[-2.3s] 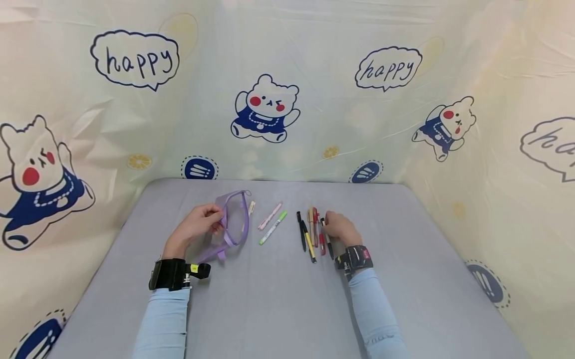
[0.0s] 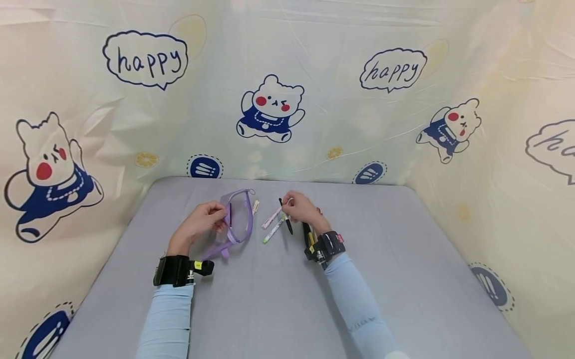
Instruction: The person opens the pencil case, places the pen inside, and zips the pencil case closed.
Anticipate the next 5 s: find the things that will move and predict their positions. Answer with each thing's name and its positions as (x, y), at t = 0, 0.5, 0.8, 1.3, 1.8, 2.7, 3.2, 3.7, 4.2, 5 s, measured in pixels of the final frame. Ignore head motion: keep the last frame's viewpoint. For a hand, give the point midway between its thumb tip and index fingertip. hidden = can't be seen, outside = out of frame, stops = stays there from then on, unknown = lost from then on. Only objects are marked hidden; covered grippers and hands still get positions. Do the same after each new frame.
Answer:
black and white pen: (286, 216) (270, 216) (262, 216) (251, 214) (233, 218) stops
right hand: (275, 207) (259, 208) (251, 208) (241, 205) (237, 206) (267, 211) (307, 215) (317, 220) (316, 225) (317, 227)

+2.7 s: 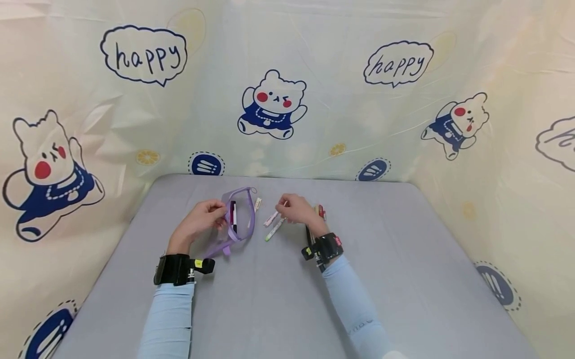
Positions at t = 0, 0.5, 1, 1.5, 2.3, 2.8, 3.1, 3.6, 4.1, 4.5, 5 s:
clear pen with red grip: (327, 237) (327, 237) (327, 237) (327, 237) (330, 231) (325, 227) (321, 224) (310, 221) (294, 215) (281, 216) (265, 214)
right hand: (269, 209) (309, 213) (319, 218) (318, 223) (319, 225) (314, 218) (310, 214) (300, 215) (282, 210) (269, 209) (253, 208)

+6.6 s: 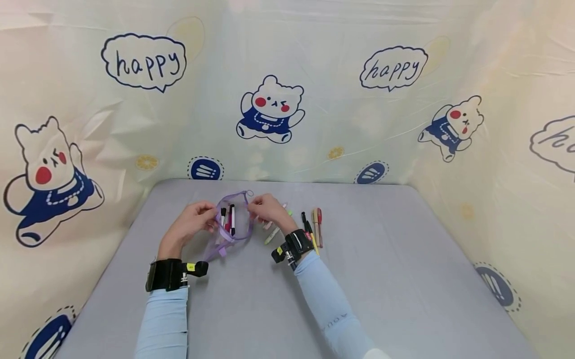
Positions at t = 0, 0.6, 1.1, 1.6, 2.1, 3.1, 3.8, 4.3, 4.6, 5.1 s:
red-capped pen: (320, 227) (320, 227) (320, 227) (320, 227) (320, 227) (320, 225) (323, 225) (317, 218) (312, 218) (298, 219)
right hand: (239, 210) (270, 210) (291, 211) (309, 217) (312, 220) (311, 221) (312, 223) (307, 213) (302, 212) (288, 212)

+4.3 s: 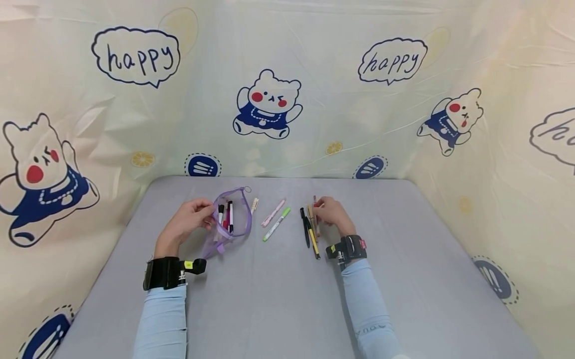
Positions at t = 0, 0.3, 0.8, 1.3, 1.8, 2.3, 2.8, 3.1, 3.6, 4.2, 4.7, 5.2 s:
red-capped pen: (316, 215) (311, 215) (297, 216) (281, 211) (263, 212) (250, 214) (240, 213) (233, 210) (224, 211) stops
right hand: (306, 210) (301, 209) (286, 209) (269, 203) (251, 206) (238, 207) (228, 208) (224, 206) (229, 204) (247, 199) (269, 204) (295, 210)

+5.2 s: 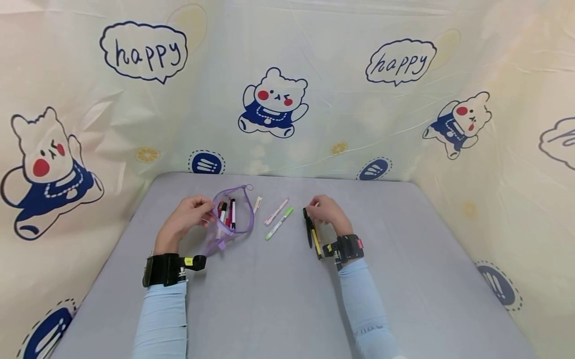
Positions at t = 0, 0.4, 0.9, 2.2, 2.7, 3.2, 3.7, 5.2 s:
tan pen: (315, 226) (315, 226) (315, 226) (316, 219) (308, 219) (296, 214) (281, 210) (245, 210)
right hand: (299, 209) (310, 214) (308, 219) (307, 217) (299, 215) (286, 209) (271, 207) (234, 206)

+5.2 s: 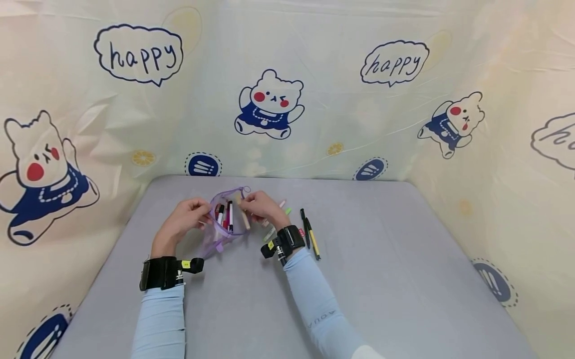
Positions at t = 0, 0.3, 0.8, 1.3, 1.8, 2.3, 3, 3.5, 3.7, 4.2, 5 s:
tan pen: (243, 211) (237, 209) (219, 212) stops
right hand: (232, 208) (227, 206) (229, 205) (244, 204) (267, 207) (285, 210) (302, 217) (301, 223) (300, 224) (300, 224) (303, 217)

